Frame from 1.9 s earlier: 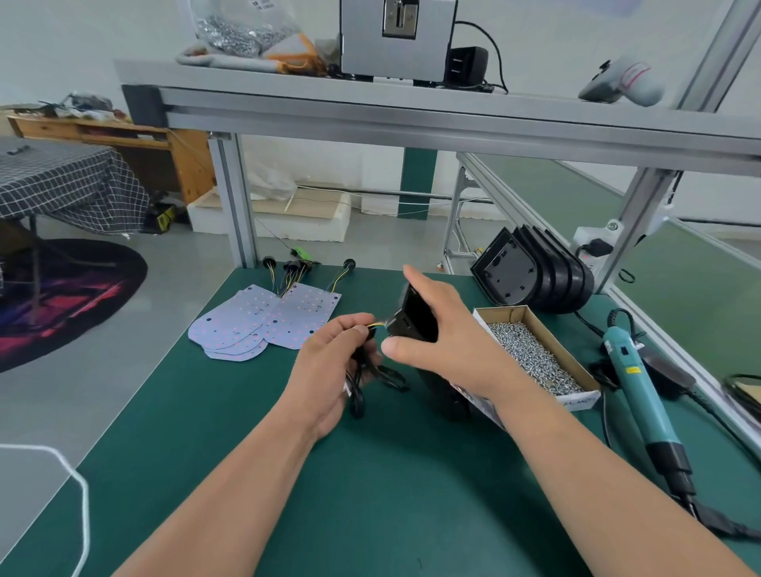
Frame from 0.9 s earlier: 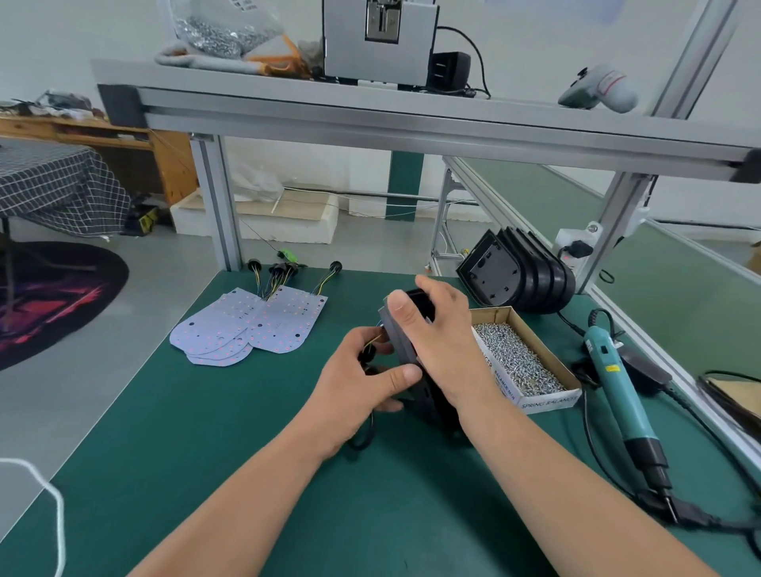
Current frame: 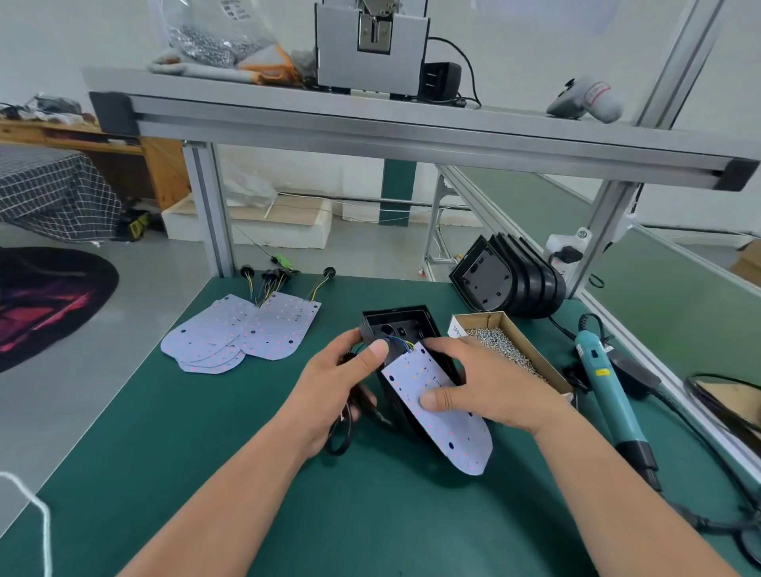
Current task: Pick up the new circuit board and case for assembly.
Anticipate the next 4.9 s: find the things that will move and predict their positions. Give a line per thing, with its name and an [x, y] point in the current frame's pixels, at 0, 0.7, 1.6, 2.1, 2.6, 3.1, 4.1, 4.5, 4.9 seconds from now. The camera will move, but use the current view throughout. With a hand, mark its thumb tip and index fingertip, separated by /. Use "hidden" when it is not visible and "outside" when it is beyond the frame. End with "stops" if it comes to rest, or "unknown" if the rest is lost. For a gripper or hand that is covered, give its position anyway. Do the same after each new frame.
black plastic case: [402, 357] [415, 352] [419, 372] [435, 387] [427, 398] [408, 401] [421, 399] [428, 394] [435, 355]
white LED circuit board: [438, 407] [434, 364] [420, 376] [436, 388] [429, 401] [408, 405] [418, 404] [425, 399] [432, 357]
black cable with white connector: [345, 428] [375, 426] [362, 446] [353, 452] [360, 448] [353, 442] [341, 432] [342, 444] [425, 457]
left hand: [383, 342]/[384, 330] [392, 355]/[396, 335] [393, 354]/[391, 343] [400, 351]/[405, 341] [391, 360]/[399, 345] [381, 353]/[385, 349] [312, 328]/[324, 334] [353, 355]/[363, 341] [408, 444]/[423, 376]
right hand: [422, 401]/[420, 339] [433, 337]/[445, 322] [411, 353]/[432, 315] [436, 364]/[420, 361] [450, 353]/[446, 365] [431, 346]/[425, 328] [431, 361]/[430, 343] [437, 358]/[436, 342] [453, 343]/[447, 331]

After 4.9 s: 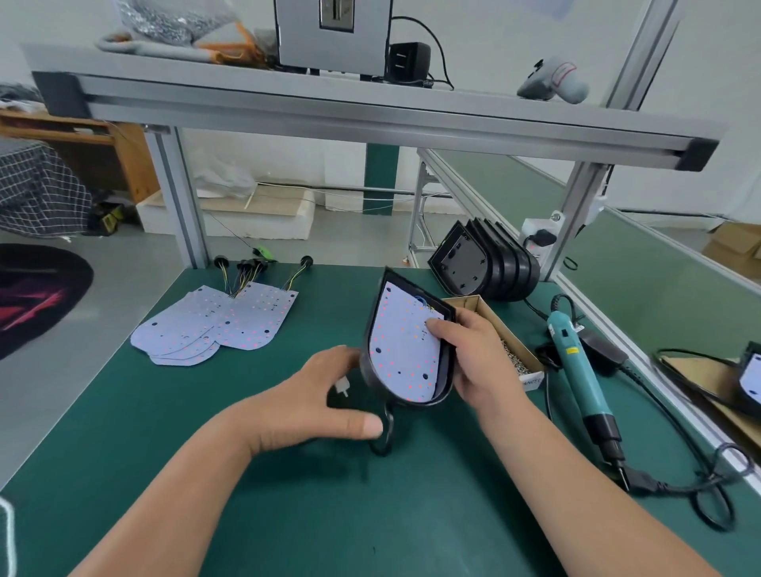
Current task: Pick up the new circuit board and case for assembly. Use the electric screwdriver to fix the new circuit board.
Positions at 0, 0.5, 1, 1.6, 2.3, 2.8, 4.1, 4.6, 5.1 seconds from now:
black plastic case: [409, 339] [416, 363] [391, 416] [399, 422] stops
white LED circuit board: [405, 341] [422, 367] [390, 421] [399, 429] stops
black cable with white connector: [378, 434] [343, 362] [317, 394] [266, 381] stops
teal electric screwdriver: [581, 376] [581, 376] [581, 376] [581, 376] [585, 369] [589, 343] [558, 328] [497, 310] [508, 311]
small silver screw: hidden hidden hidden hidden hidden hidden hidden [408, 369] [405, 385]
left hand: [379, 426]/[395, 359] [328, 359]/[334, 365] [345, 347]/[344, 322] [336, 333]/[345, 336] [477, 342]/[469, 351] [466, 346]/[471, 354] [416, 344]/[427, 344] [396, 390]/[407, 384] [395, 388]/[410, 381]
right hand: [427, 328]/[422, 316] [420, 337]/[407, 324] [391, 376]/[387, 360] [449, 325]/[458, 337] [568, 375]/[578, 374] [585, 341]/[565, 347] [544, 301]/[535, 316] [516, 260]/[492, 287] [525, 270]/[496, 294]

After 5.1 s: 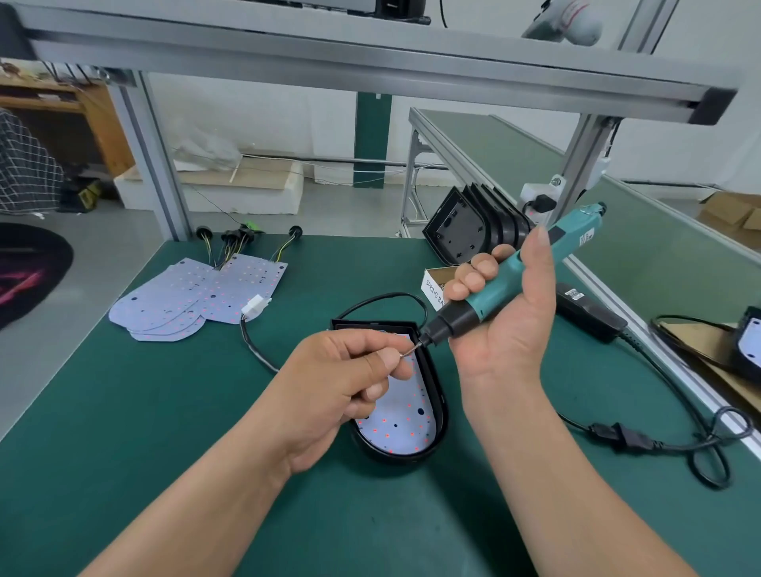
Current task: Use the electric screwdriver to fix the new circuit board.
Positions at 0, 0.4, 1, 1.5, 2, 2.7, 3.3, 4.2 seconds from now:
teal electric screwdriver: [515, 272] [516, 272] [522, 273] [517, 282] [502, 288] [504, 286] [509, 304] [528, 303]
left hand: [392, 359]/[408, 351] [395, 367]/[412, 356] [397, 366]/[412, 354] [398, 362]/[410, 343] [393, 362]/[413, 341] [386, 361]/[408, 359] [368, 340]/[395, 332] [418, 397]/[418, 388]
right hand: [532, 229]/[500, 256] [530, 230]/[499, 257] [528, 234]/[500, 258] [523, 239]/[493, 269] [513, 254]/[475, 266] [498, 250]/[481, 260] [508, 267]/[490, 282] [514, 272]/[507, 285]

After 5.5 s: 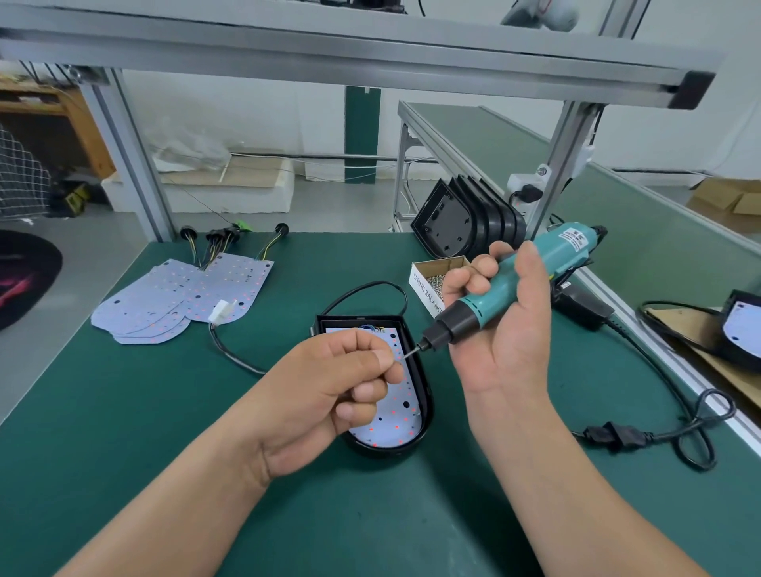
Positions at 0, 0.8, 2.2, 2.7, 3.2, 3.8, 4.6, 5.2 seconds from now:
white LED circuit board: [386, 393] [386, 393] [386, 393] [371, 387] [372, 387] stops
teal electric screwdriver: [514, 283] [519, 279] [500, 290] [474, 283] [454, 283] [440, 281] [448, 274] [441, 279]
small silver screw: [398, 360] [399, 359] [389, 367] [386, 401] [376, 421] [372, 423] hidden hidden
left hand: [387, 366]/[386, 369] [390, 361]/[406, 361] [357, 335]/[379, 340] [355, 353]/[317, 313] [343, 359]/[326, 308] [342, 358]/[331, 321] stops
right hand: [515, 244]/[496, 253] [518, 241]/[499, 251] [496, 251]/[479, 263] [442, 266]/[437, 274] [414, 279]/[409, 278] [392, 294]/[390, 289] [412, 286]/[398, 280] [403, 299]/[391, 292]

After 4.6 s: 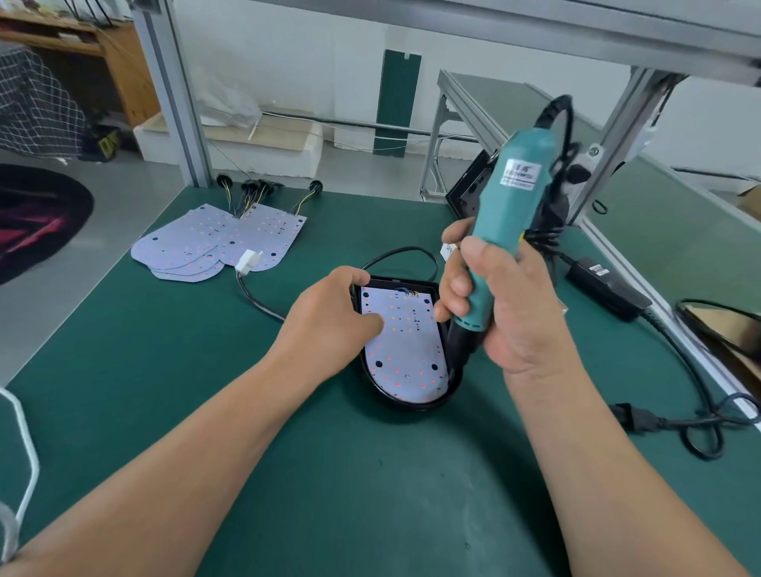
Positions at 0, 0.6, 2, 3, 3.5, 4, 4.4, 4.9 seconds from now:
teal electric screwdriver: [499, 236] [491, 240] [508, 234] [603, 225] [594, 228] [601, 227] stops
left hand: [370, 317]/[368, 280] [373, 316]/[369, 278] [387, 307]/[399, 300] [452, 354]/[448, 316] [433, 334]/[433, 338] [442, 345]/[444, 334] [426, 334]/[445, 329] [435, 336]/[442, 335]
right hand: [460, 245]/[445, 238] [449, 257]/[437, 250] [463, 244]/[449, 240] [572, 206]/[555, 199] [564, 207]/[547, 201] [573, 207]/[556, 201] stops

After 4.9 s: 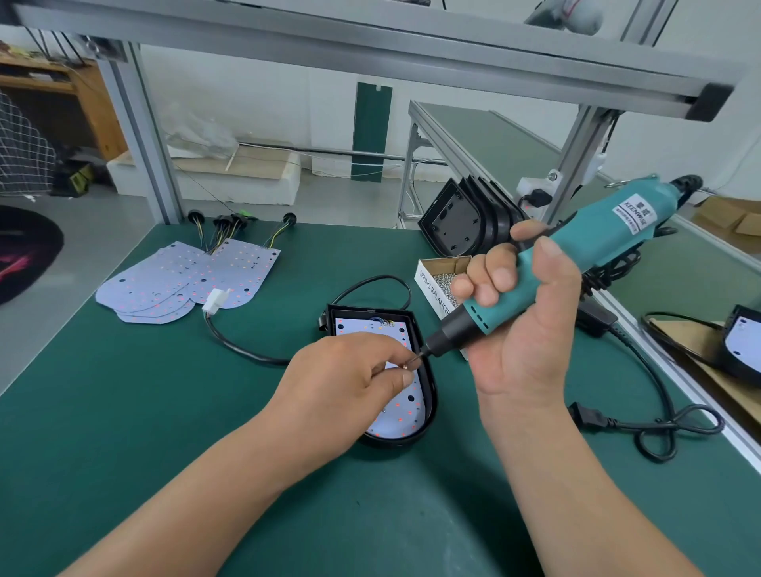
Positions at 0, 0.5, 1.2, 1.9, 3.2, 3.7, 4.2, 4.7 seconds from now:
teal electric screwdriver: [556, 261] [550, 255] [533, 253] [518, 282] [527, 261] [521, 259] [514, 258] [484, 245]
small silver screw: [407, 366] [405, 371] [396, 365] [385, 360] [411, 338] [413, 338] [413, 341] [410, 345]
left hand: [407, 368]/[415, 367] [408, 370]/[406, 376] [403, 365]/[391, 376] [400, 353]/[401, 350] [347, 353]/[323, 357] [352, 353]/[331, 353] stops
right hand: [525, 241]/[510, 235] [502, 248]/[491, 237] [486, 242]/[476, 238] [501, 249]/[489, 260] [494, 242]/[495, 255] [487, 242]/[490, 255] [477, 243]/[481, 255] [443, 243]/[447, 253]

